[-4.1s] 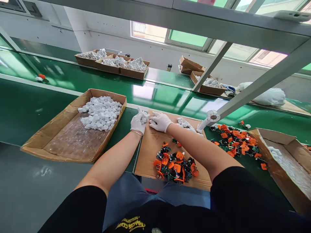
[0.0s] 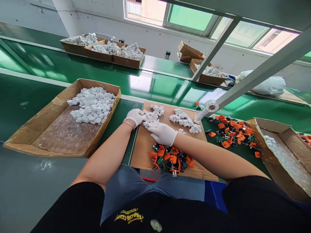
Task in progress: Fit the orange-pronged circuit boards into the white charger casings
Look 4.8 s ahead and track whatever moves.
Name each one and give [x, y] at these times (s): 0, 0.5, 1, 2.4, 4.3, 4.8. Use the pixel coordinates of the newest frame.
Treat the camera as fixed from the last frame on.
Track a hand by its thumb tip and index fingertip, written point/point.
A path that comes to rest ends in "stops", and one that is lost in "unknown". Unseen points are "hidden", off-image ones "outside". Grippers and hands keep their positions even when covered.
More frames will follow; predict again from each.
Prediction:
handful of white charger casings: [151, 119] [150, 119] [147, 116] [148, 115] [151, 114] [150, 112]
left hand: [146, 118]/[144, 116] [150, 130]/[147, 113] [146, 121]/[142, 110] [146, 120]/[145, 117] [153, 121]/[150, 110] [148, 120]/[147, 115]
right hand: [152, 135]/[144, 129] [154, 126]/[151, 112] [149, 124]/[148, 109] [152, 118]/[150, 114] unknown

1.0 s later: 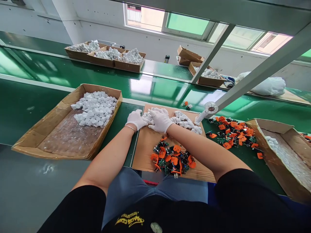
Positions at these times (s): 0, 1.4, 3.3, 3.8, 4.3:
left hand: [147, 123]/[143, 112] [147, 122]/[146, 119] [154, 123]/[150, 112] [149, 122]/[148, 117] [148, 124]/[147, 121]
right hand: [150, 126]/[149, 111] [153, 120]/[151, 117] unknown

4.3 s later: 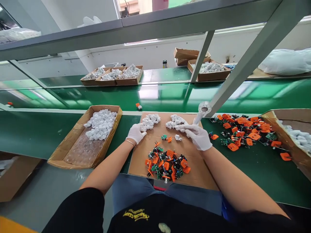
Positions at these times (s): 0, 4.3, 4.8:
right hand: [183, 130]/[181, 128] [174, 130]/[171, 124] [164, 124]/[160, 125]

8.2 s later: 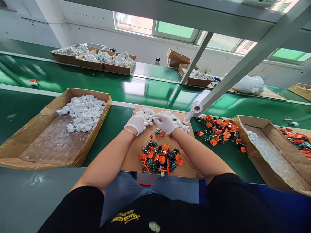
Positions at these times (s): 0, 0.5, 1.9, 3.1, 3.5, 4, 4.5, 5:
orange-pronged circuit board: [160, 133] [160, 133] [169, 127] [158, 135] [155, 135] [159, 134] [159, 136] [160, 136]
left hand: [145, 127]/[146, 118] [159, 128]/[158, 125] [172, 131]/[172, 123] [157, 133]/[160, 129] [159, 131]/[160, 129] [161, 134]/[162, 126] [161, 136]/[161, 129] [162, 137]/[161, 130]
right hand: [156, 120]/[153, 118] [183, 122]/[181, 119] [177, 127]/[174, 126] [165, 130]/[165, 128] [167, 128]/[163, 124] [165, 130]/[165, 126] [165, 131]/[165, 125] [165, 135]/[165, 130]

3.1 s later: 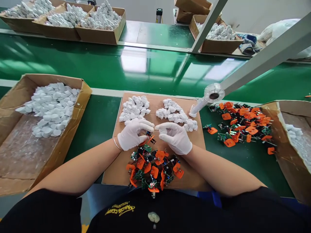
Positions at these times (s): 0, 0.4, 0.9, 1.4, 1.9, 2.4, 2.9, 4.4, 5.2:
orange-pronged circuit board: [151, 137] [147, 139] [151, 137] [152, 139] [152, 140] [149, 141] [148, 146] [153, 148] [153, 149]
white charger casing: hidden hidden hidden [160, 131] [159, 137] [157, 140] [160, 142] [150, 147] [152, 148]
left hand: [148, 136]/[153, 132] [150, 134]/[151, 133] [153, 140]/[154, 128] [154, 141]/[153, 132] [154, 143]/[154, 133] [157, 147]/[157, 139] [159, 151]/[158, 144] [160, 153]/[161, 143] [163, 154]/[163, 142]
right hand: [158, 134]/[159, 129] [161, 130]/[157, 124] [159, 135]/[159, 127] [159, 136]/[159, 126] [157, 144]/[158, 135] [158, 147]/[158, 141] [157, 148]/[148, 136] [163, 152]/[155, 145] [159, 151]/[154, 146]

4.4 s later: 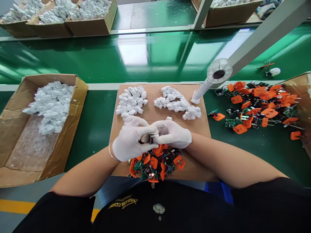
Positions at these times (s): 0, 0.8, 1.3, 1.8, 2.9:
orange-pronged circuit board: [150, 139] [150, 140] [150, 139] [147, 140] [158, 139]
left hand: [157, 143]/[157, 133] [159, 144]/[159, 132] [158, 139]/[159, 130] [159, 140]/[157, 131] [159, 142]/[157, 141]
right hand: [157, 142]/[150, 136] [153, 141]/[149, 136] [155, 141]/[151, 134] [153, 143]/[151, 134] [148, 154]/[140, 138]

